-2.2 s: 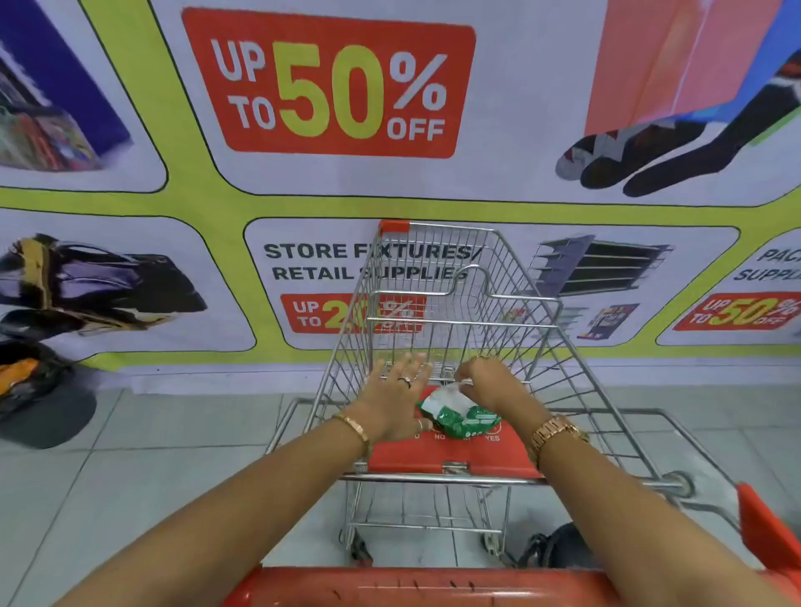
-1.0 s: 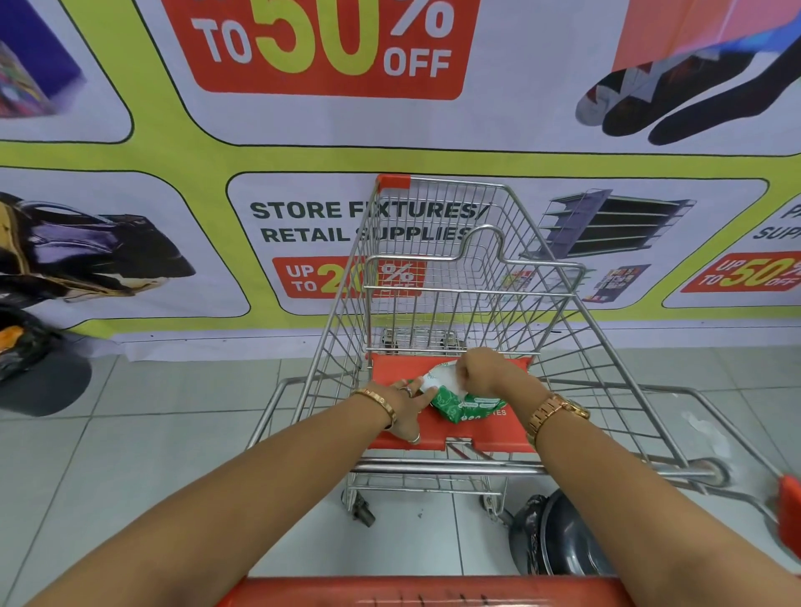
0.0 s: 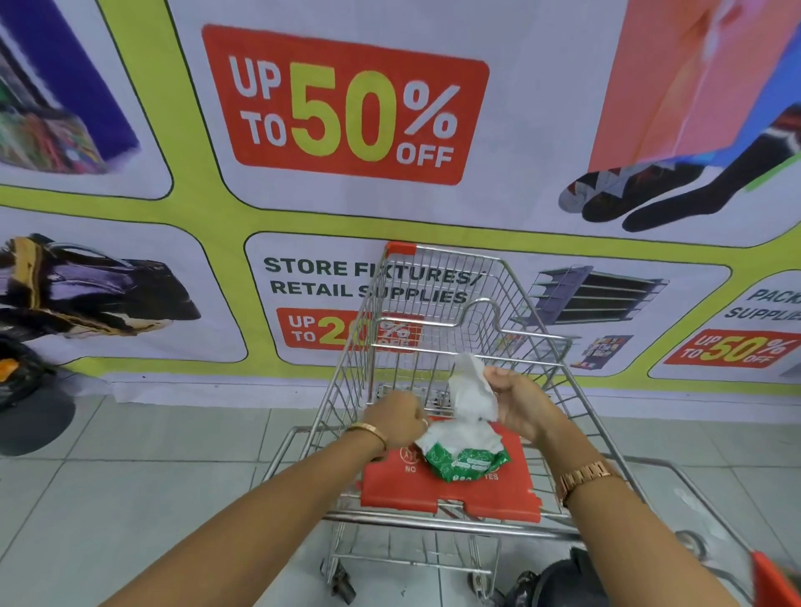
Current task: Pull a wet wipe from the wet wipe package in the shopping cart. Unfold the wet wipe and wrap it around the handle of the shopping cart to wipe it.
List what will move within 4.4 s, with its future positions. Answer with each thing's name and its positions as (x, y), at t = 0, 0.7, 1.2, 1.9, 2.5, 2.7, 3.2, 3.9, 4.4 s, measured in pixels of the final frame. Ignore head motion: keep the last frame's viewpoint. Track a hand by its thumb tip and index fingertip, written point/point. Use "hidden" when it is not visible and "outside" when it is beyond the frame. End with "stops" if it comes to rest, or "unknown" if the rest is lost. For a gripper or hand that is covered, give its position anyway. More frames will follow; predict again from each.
white wet wipe: (472, 389) (488, 345) (462, 331) (479, 353) (495, 424) (497, 577) outside outside outside
left hand: (422, 416)/(424, 430) (456, 331)/(453, 339) (441, 303)/(456, 316) (405, 313)/(431, 336) (379, 387)/(373, 420) (374, 507)/(351, 559) (363, 559)/(354, 596) (295, 498)/(289, 444) (294, 488)/(284, 437)
right hand: (482, 374)/(469, 370) (508, 345)/(491, 342) (461, 374)/(468, 351) (529, 368)/(539, 382) (617, 441)/(618, 444) (643, 577)/(660, 591) outside/(611, 594) outside outside

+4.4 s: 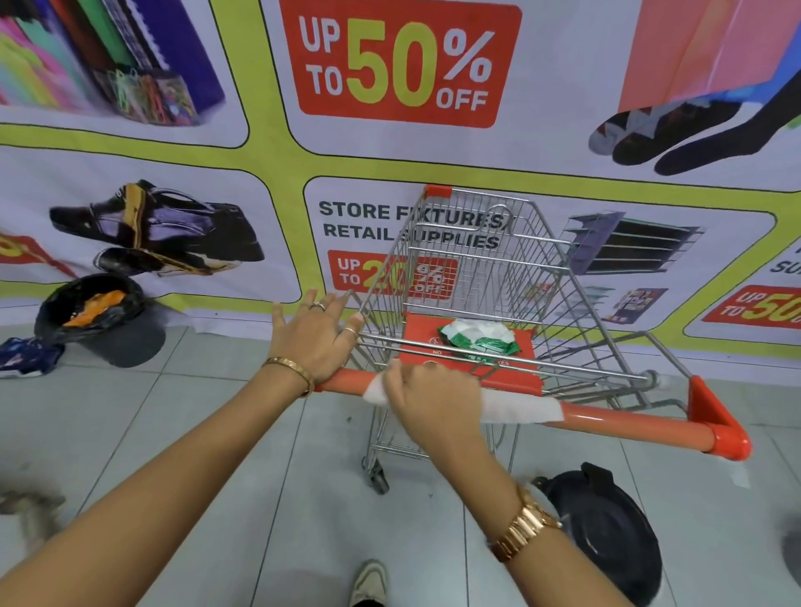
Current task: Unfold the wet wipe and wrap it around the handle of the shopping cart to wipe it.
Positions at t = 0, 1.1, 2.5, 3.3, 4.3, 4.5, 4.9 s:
white wet wipe: (466, 400) (500, 408) (521, 407) (569, 416) (628, 436) (556, 417) (634, 434)
left hand: (356, 313)/(348, 290) (360, 315)/(351, 286) (404, 332)/(385, 300) (403, 334)/(386, 302) (403, 332)/(379, 290) (407, 332)/(381, 290) (410, 337)/(380, 292)
right hand: (399, 380)/(411, 402) (430, 374)/(437, 397) (469, 385)/(464, 375) (501, 393)/(493, 382) (556, 398)/(552, 440) (485, 398)/(492, 416) (557, 402)/(563, 436)

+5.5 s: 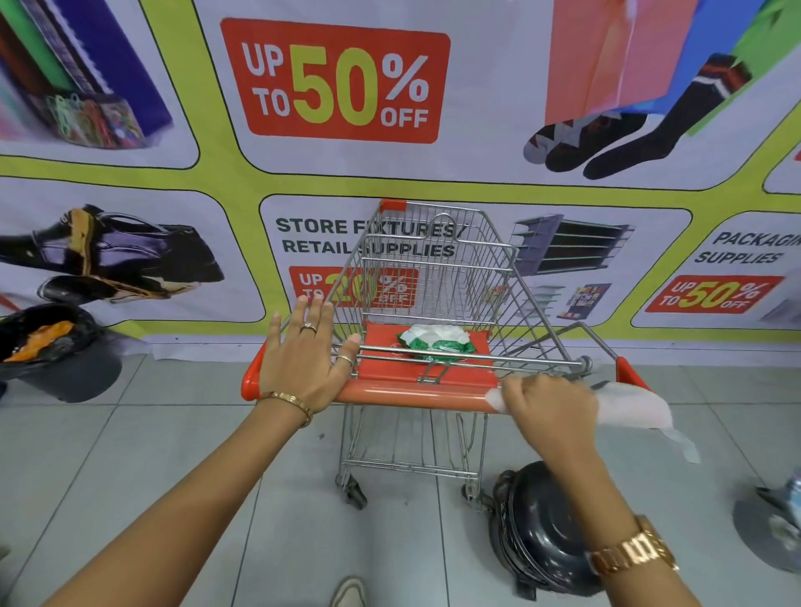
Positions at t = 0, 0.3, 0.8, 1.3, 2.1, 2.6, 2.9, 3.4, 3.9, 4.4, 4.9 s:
white wet wipe: (583, 404) (513, 400) (590, 401) (498, 398) (458, 396) (456, 380) (427, 381) (382, 384) (370, 385) (371, 380) (390, 381)
right hand: (521, 401)/(526, 412) (442, 363)/(451, 377) (518, 385)/(520, 410) (452, 401)/(448, 386) (425, 393)/(470, 394) (461, 376)/(446, 369) (377, 369)/(382, 386) (389, 387)/(371, 376) (377, 384)/(359, 374) (381, 395)/(360, 382) (399, 401)/(375, 384)

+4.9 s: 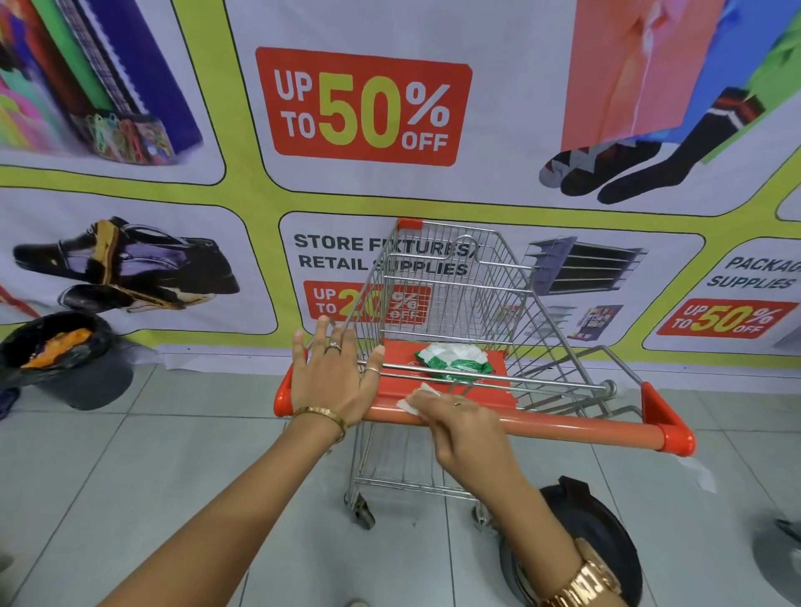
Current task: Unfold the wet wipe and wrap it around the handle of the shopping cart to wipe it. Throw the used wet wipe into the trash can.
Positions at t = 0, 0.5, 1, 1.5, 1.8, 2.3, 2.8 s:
white wet wipe: (418, 399) (567, 392) outside outside outside (706, 564) (637, 517)
left hand: (377, 345)/(349, 321) (412, 336)/(391, 314) outside/(787, 407) outside (768, 543)/(791, 556) (657, 524)/(656, 528) (619, 519)/(609, 519)
right hand: (427, 419)/(403, 402) (587, 384)/(590, 370) outside outside outside (766, 589)/(766, 591) (683, 552)/(673, 557)

